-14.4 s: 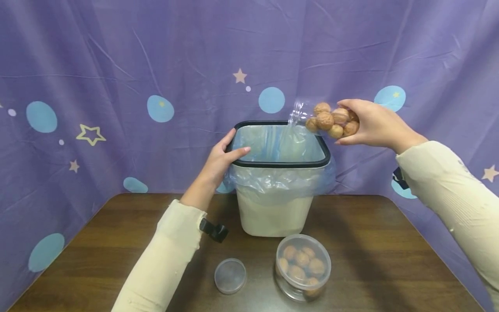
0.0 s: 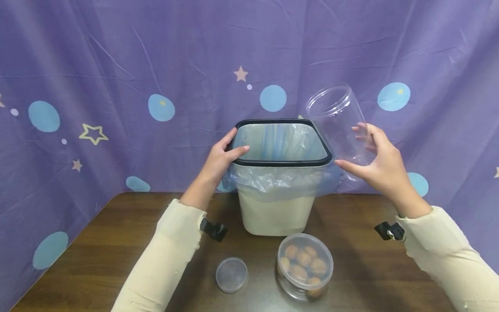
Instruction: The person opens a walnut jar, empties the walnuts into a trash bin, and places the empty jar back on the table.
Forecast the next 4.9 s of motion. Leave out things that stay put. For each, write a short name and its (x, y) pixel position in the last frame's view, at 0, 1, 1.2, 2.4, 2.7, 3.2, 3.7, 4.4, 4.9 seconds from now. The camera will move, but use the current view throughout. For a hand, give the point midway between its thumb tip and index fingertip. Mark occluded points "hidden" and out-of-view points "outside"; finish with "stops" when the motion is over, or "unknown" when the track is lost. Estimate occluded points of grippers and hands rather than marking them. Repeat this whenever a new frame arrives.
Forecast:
tall clear plastic jar: (342, 128) (304, 192) (292, 211) (257, 261) (251, 265) (252, 256) (254, 251) (262, 244) (262, 242)
wide lidded jar of walnuts: (305, 265) (305, 265) (305, 265) (305, 265) (305, 265) (305, 265) (305, 265) (314, 260) (316, 261)
right hand: (341, 145) (300, 205) (287, 223) (250, 267) (247, 271) (244, 264) (244, 259) (253, 249) (254, 248)

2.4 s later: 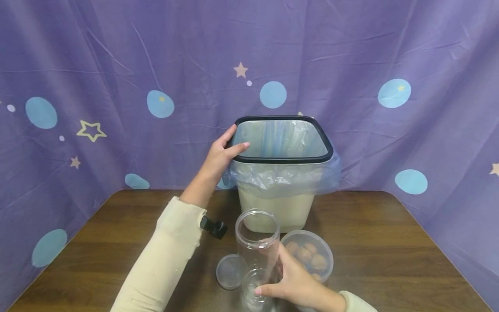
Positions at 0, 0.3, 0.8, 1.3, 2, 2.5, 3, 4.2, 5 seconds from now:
tall clear plastic jar: (258, 258) (251, 262) (252, 254) (254, 249) (262, 241) stops
right hand: (251, 264) (247, 268) (244, 261) (244, 256) (253, 247) (254, 245) (258, 240) (321, 229) (330, 243)

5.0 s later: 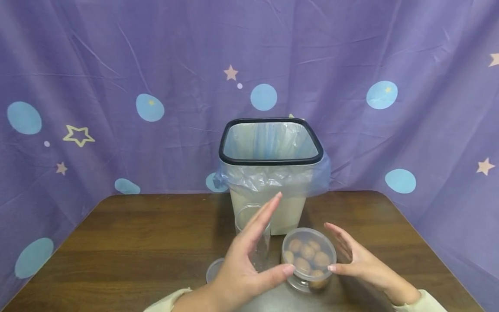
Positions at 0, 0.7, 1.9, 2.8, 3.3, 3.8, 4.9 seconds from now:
wide lidded jar of walnuts: (308, 259) (308, 259) (311, 259) (322, 261) (328, 262) (318, 259) (291, 231)
left hand: (280, 231) (303, 255) (297, 249) (305, 255) (308, 256) (301, 250) (269, 219)
right hand: (322, 243) (323, 251) (318, 255) (327, 255) (335, 250) (324, 244) (300, 225)

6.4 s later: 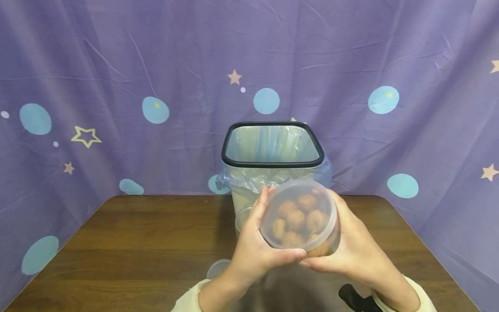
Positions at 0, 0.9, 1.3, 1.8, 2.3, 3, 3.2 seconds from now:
wide lidded jar of walnuts: (300, 221) (316, 208) (316, 222) (311, 236) (307, 241) (307, 232) (304, 226)
left hand: (278, 216) (275, 204) (275, 206) (276, 216) (277, 222) (277, 213) (278, 212)
right hand: (301, 225) (317, 210) (322, 223) (319, 231) (316, 233) (312, 229) (311, 227)

